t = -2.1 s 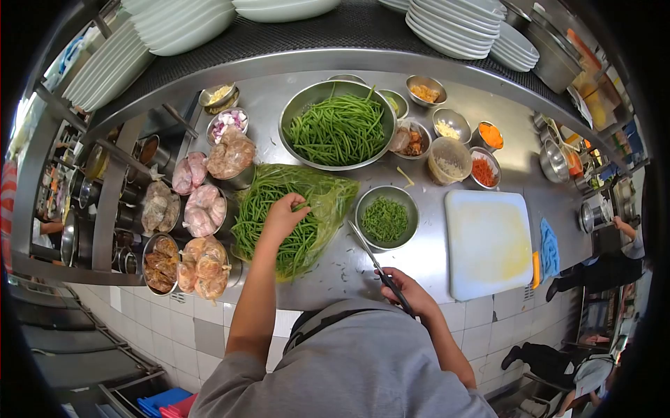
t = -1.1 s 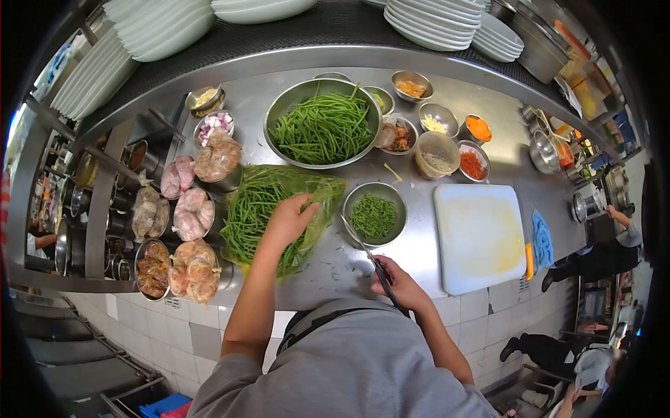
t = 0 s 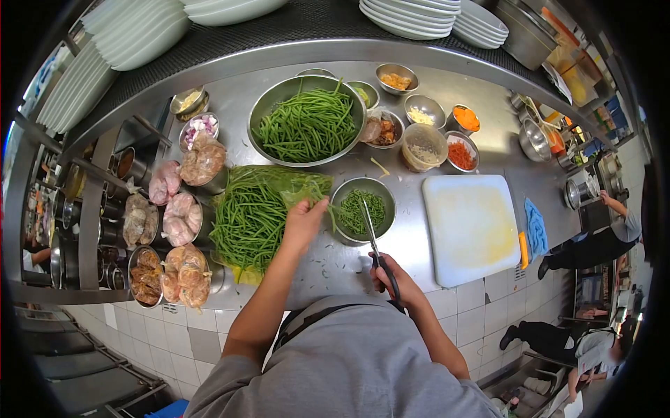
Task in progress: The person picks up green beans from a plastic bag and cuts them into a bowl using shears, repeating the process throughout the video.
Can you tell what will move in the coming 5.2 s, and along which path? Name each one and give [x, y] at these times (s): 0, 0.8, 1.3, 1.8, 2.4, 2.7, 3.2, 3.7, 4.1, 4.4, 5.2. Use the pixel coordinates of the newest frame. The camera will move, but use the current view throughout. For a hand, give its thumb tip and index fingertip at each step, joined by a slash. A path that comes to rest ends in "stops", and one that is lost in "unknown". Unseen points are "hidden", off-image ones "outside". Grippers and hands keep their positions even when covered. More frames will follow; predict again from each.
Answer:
black-handled kitchen shears: [377, 254] [376, 253] [374, 251] [377, 251] [377, 249] [376, 253] [363, 251] [355, 264] [365, 256] [367, 256] [369, 252]
small bunch of green beans: [327, 209] [336, 209] [327, 197] [341, 200] [270, 122] hidden hidden hidden hidden hidden hidden
small bunch of green beans: hidden hidden hidden hidden hidden hidden hidden [276, 214] [334, 230] [335, 225] [331, 216]
left hand: [327, 201]/[328, 204] [333, 206]/[337, 205] [332, 196]/[332, 193] [347, 200]/[347, 198] [271, 120]/[256, 112] [256, 196]/[257, 192] [262, 231]/[265, 223] [273, 216]/[274, 212] [331, 233]/[332, 234] [332, 229]/[334, 227] [324, 213]/[327, 209]
right hand: [374, 265]/[371, 252] [372, 262]/[367, 253] [373, 271]/[386, 248] [382, 268]/[387, 251] [374, 268]/[384, 250] [372, 269]/[380, 252] [361, 269]/[367, 250] [357, 288]/[359, 258] [361, 274]/[362, 252] [363, 271]/[363, 256] [369, 265]/[361, 254]

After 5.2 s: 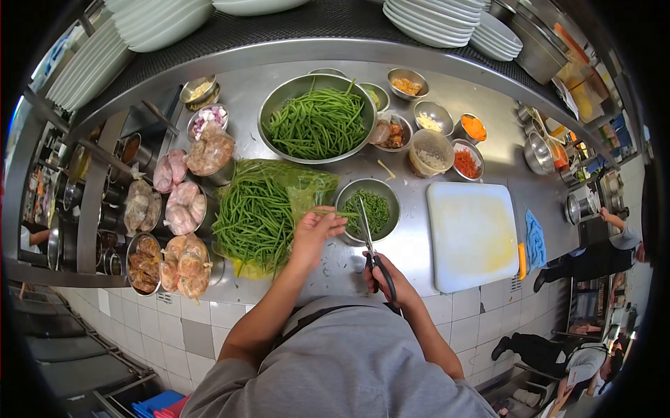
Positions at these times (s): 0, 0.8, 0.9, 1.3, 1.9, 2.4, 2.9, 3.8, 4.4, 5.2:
small bunch of green beans: hidden hidden hidden [265, 223] [333, 227] [326, 205] [340, 219] hidden hidden hidden
small bunch of green beans: hidden hidden hidden hidden hidden hidden hidden hidden [315, 224] [322, 211]
left hand: [331, 211]/[334, 207] [270, 205]/[274, 203] [276, 216]/[272, 216] [273, 226]/[268, 226] [339, 232]/[338, 230] [330, 205]/[334, 203] [341, 218]/[345, 216] [287, 229]/[274, 230] [323, 226]/[314, 234] [326, 209]/[325, 208]
right hand: [372, 265]/[364, 254] [373, 262]/[368, 258] [372, 262]/[367, 258] [368, 267]/[366, 260] [366, 274]/[363, 258] [373, 267]/[368, 257] [370, 266]/[362, 257] [371, 263]/[365, 259] [362, 276]/[357, 260] [369, 273]/[361, 258]

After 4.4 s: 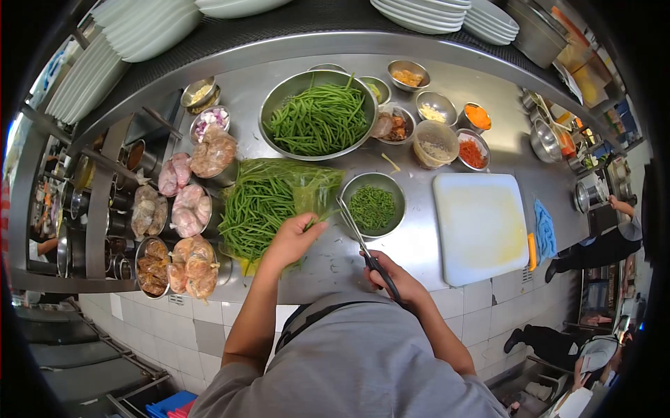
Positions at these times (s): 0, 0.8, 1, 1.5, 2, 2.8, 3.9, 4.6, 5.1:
black-handled kitchen shears: [367, 255] [374, 254] [370, 255] [382, 246] [377, 250] [375, 255] [402, 246] [382, 242] [376, 245]
small bunch of green beans: [318, 220] [325, 207] [331, 212] [323, 121] hidden hidden hidden hidden hidden
small bunch of green beans: hidden hidden hidden hidden hidden [270, 225] [352, 205] [343, 210] hidden
left hand: [326, 223]/[317, 231] [329, 205]/[328, 205] [343, 211]/[341, 210] [334, 122]/[327, 121] [296, 230]/[291, 221] [268, 223]/[269, 223] [333, 197]/[334, 197] [328, 204]/[329, 203] [283, 207]/[283, 197]
right hand: [367, 272]/[363, 256] [374, 268]/[367, 253] [369, 268]/[363, 256] [381, 255]/[375, 252] [375, 260]/[371, 256] [376, 269]/[370, 258] [408, 256]/[396, 249] [383, 252]/[374, 250] [375, 254]/[370, 252]

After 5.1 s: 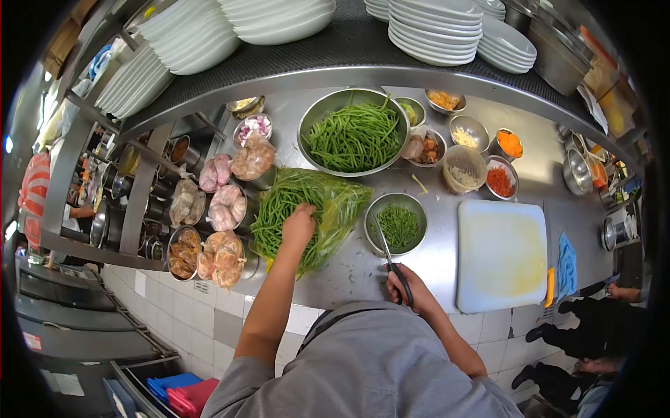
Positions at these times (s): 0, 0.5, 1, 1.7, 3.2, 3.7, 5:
black-handled kitchen shears: [390, 262] [387, 262] [378, 265] [392, 268] [401, 260] [401, 266] [412, 250]
small bunch of green beans: hidden [270, 204] [313, 215] [357, 220] [366, 216] [361, 211] [334, 129]
left hand: [312, 216]/[313, 207] [275, 200]/[276, 196] [318, 212]/[319, 211] [362, 222]/[363, 221] [357, 200]/[363, 195] [347, 195]/[350, 190] [337, 117]/[336, 114]
right hand: [388, 270]/[384, 268] [384, 270]/[382, 267] [374, 282]/[376, 264] [387, 282]/[394, 266] [404, 272]/[394, 265] [399, 281]/[395, 269] [404, 264]/[410, 250]

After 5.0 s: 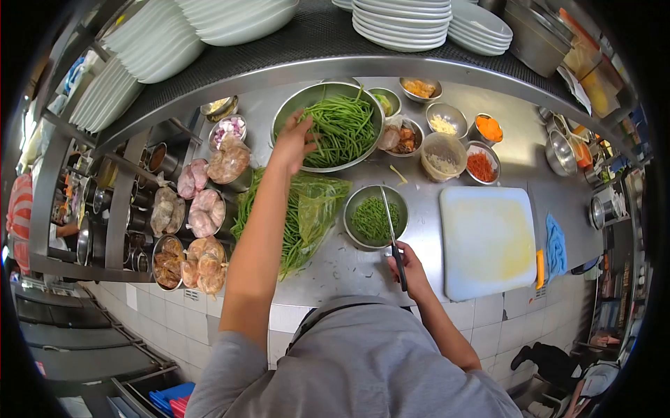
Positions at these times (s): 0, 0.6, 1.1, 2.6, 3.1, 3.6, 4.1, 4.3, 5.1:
black-handled kitchen shears: [394, 242] [389, 245] [391, 247] [360, 261] [339, 250] [330, 241] [335, 242] [335, 241] [342, 245]
small bunch of green beans: hidden hidden hidden [249, 202] [279, 209] [284, 213] [283, 213] [284, 210] [290, 211]
left hand: [308, 113]/[307, 109] [280, 207]/[282, 198] [277, 208]/[281, 198] [251, 203]/[257, 203] [277, 210]/[286, 209] [284, 211]/[291, 213] [285, 210]/[290, 214] [290, 209]/[293, 213] [300, 215]/[298, 210]
right hand: [386, 257]/[392, 242] [381, 259]/[387, 244] [384, 262]/[389, 245] [358, 278]/[361, 259] [338, 270]/[344, 246] [331, 257]/[336, 235] [335, 258]/[340, 238] stops

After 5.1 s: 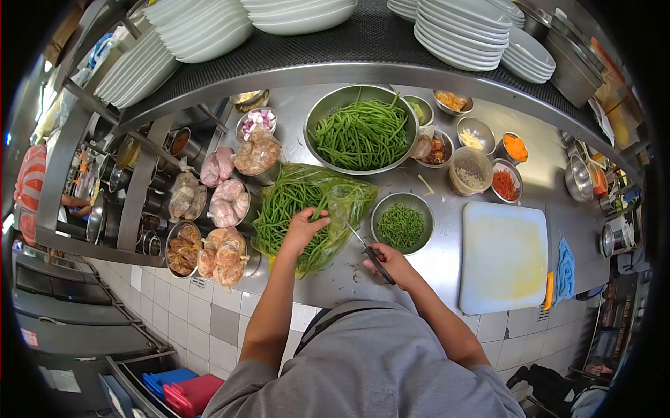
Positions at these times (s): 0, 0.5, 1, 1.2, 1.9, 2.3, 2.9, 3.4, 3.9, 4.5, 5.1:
black-handled kitchen shears: [368, 250] [375, 247] [369, 243] [374, 247] [412, 265] [412, 262] [408, 276] [403, 265] [411, 265] [411, 259] [419, 264]
small bunch of green beans: [318, 210] [316, 209] [322, 221] [325, 223] [382, 226] [385, 230] [364, 198] [372, 201] [380, 205] stops
left hand: [328, 216]/[326, 210] [323, 211]/[322, 209] [328, 224]/[325, 218] [329, 228]/[328, 222] [379, 233]/[379, 236] [382, 241]/[384, 242] [361, 191]/[366, 192] [378, 199]/[381, 200] [385, 199]/[388, 200] [389, 202]/[391, 201] [379, 193]/[382, 195]
right hand: [363, 262]/[366, 247] [368, 260]/[371, 244] [364, 261]/[369, 240] [367, 261]/[372, 244] [411, 280]/[410, 264] [406, 278]/[407, 263] [405, 290]/[409, 271] [404, 285]/[412, 265] [421, 284]/[422, 266] [417, 279]/[423, 259] [420, 283]/[427, 265]

